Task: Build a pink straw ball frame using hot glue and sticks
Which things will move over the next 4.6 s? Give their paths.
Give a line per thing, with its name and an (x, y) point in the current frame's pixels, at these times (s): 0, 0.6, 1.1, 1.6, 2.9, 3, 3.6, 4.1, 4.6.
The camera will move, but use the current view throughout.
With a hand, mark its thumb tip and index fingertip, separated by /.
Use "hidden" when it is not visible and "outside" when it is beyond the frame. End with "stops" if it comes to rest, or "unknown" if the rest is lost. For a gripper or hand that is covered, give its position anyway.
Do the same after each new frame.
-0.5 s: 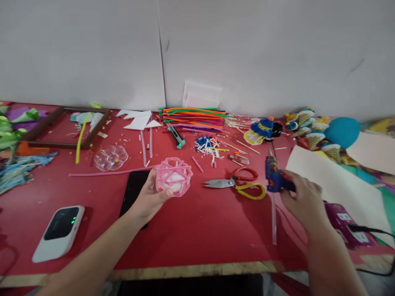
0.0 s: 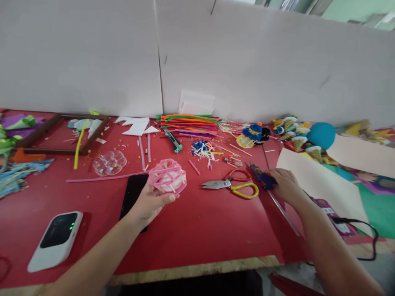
pink straw ball frame: (167, 178) (174, 187) (174, 187) (173, 187) (174, 185) (176, 186) (181, 189) (181, 194) (181, 195)
blue hot glue gun: (262, 177) (263, 180) (263, 180) (263, 180) (235, 207) (232, 210) (219, 214) stops
short pink straw piece: (194, 167) (194, 167) (198, 143) hidden (195, 203) stops
left hand: (177, 194)/(169, 166) (186, 203)/(167, 173) (187, 204)/(167, 172) (187, 201)/(166, 172) (185, 198)/(164, 169) (186, 199)/(167, 170) (188, 201)/(177, 175) (189, 207)/(179, 178) (188, 203)/(181, 179)
right hand: (275, 183)/(264, 175) (196, 169)/(197, 169) (199, 154)/(193, 152) (202, 193)/(195, 188) unknown

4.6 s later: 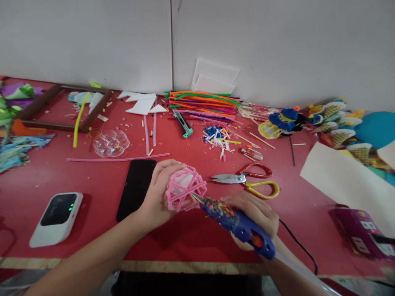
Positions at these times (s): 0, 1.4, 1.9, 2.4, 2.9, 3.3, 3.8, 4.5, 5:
pink straw ball frame: (186, 188) (189, 190) (188, 189) (186, 188) (186, 185) (179, 178) (172, 169) (177, 173) (175, 187)
blue hot glue gun: (236, 224) (236, 222) (236, 223) (236, 223) (236, 233) (273, 177) (290, 182) (299, 190) (299, 190)
short pink straw piece: (202, 199) (202, 199) (202, 199) (202, 199) (202, 199) (202, 199) (202, 199) (217, 171) (209, 177)
left hand: (193, 198)/(187, 170) (195, 198)/(191, 171) (196, 199)/(190, 171) (191, 195)/(188, 171) (191, 195)/(186, 169) (194, 195)/(174, 161) (187, 184)/(167, 154) (189, 187)/(169, 155) (164, 217)/(195, 176)
right hand: (233, 221)/(226, 208) (232, 225)/(229, 210) (234, 222)/(228, 209) (235, 221)/(228, 208) (235, 226)/(225, 209) (279, 190)/(271, 175) (293, 184)/(281, 172) (217, 176)/(211, 175) (202, 191)/(209, 186)

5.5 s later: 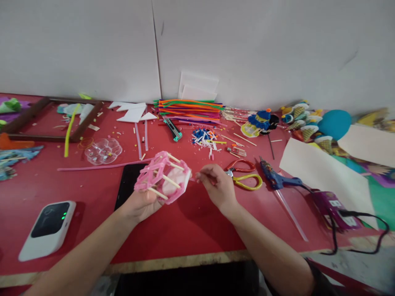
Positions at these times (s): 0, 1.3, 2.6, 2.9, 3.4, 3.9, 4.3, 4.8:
pink straw ball frame: (164, 177) (169, 190) (173, 181) (182, 181) (189, 190) stops
short pink straw piece: (193, 179) (192, 169) (212, 166) (202, 179) (199, 192) (196, 190) stops
left hand: (154, 194)/(175, 167) (151, 205)/(180, 166) (184, 209)/(176, 166) (190, 204)/(183, 167) (193, 212)/(189, 175) stops
right hand: (198, 173)/(201, 176) (192, 197)/(189, 184) (205, 183)/(228, 153) (197, 200)/(216, 164) (198, 217)/(219, 159) (195, 212)/(214, 152) (194, 214)/(213, 152) (193, 215)/(212, 153)

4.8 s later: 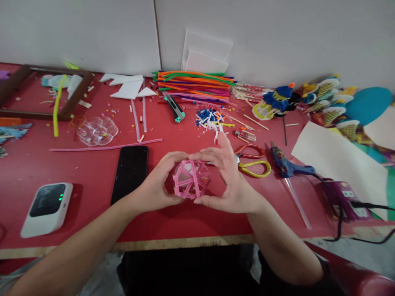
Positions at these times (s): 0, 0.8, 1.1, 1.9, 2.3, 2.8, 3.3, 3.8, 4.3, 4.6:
pink straw ball frame: (190, 178) (189, 174) (187, 169) (179, 160) (180, 162) (176, 158) (180, 163) (177, 158) (183, 153) (178, 156)
short pink straw piece: (194, 178) (192, 173) (190, 168) (181, 158) (182, 161) (177, 155) hidden hidden hidden hidden
left hand: (191, 197)/(191, 160) (191, 194)/(189, 158) (191, 190)/(184, 154) (185, 178)/(170, 146) (184, 181)/(172, 146) (185, 175)/(168, 145) (185, 181)/(171, 147) (188, 184)/(165, 148) (175, 170)/(170, 153) (179, 179)/(156, 146)
right hand: (193, 202)/(219, 134) (212, 174)/(213, 173) (215, 160)/(212, 168) (219, 155)/(212, 157) (238, 144)/(230, 167) (240, 168)/(237, 182) (218, 151)/(216, 145) (197, 171)/(188, 169) (192, 173)/(193, 163) (189, 181)/(189, 171)

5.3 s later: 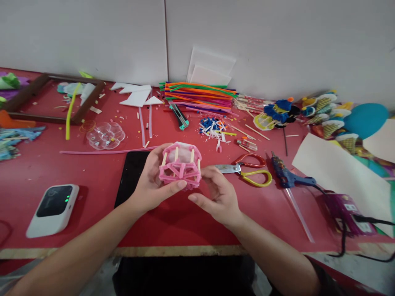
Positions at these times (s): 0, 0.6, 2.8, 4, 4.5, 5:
pink straw ball frame: (181, 165) (185, 167) (173, 158) (172, 158) (173, 144) (182, 157)
left hand: (185, 184)/(173, 149) (186, 187)/(178, 152) (162, 157)/(164, 152) (172, 159)/(164, 139) (167, 134)/(170, 137) (181, 154)/(182, 149)
right hand: (188, 197)/(191, 180) (202, 182)/(203, 181) (209, 168)/(204, 167) (223, 150)/(218, 149) (225, 149)/(220, 145) (200, 157)/(194, 154)

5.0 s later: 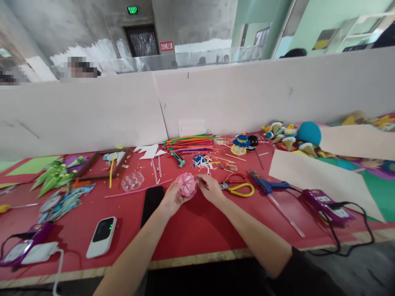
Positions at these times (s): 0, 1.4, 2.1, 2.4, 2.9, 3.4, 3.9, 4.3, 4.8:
pink straw ball frame: (186, 185) (189, 189) (189, 189) (189, 189) (189, 189) (189, 189) (182, 176) (189, 181) (193, 182)
left hand: (184, 181)/(185, 179) (186, 214)/(173, 167) (190, 197)/(178, 162) (171, 171)/(171, 173) (193, 209)/(183, 177) (194, 207)/(184, 176) (191, 192)/(173, 171) (195, 195)/(186, 175) (189, 193)/(184, 173)
right hand: (197, 182)/(193, 181) (193, 201)/(185, 199) (192, 186)/(194, 193) (211, 156)/(216, 162) (208, 166)/(205, 165) (206, 167)/(201, 163) (191, 172)/(193, 177) (201, 179)/(200, 186) (207, 183)/(207, 188)

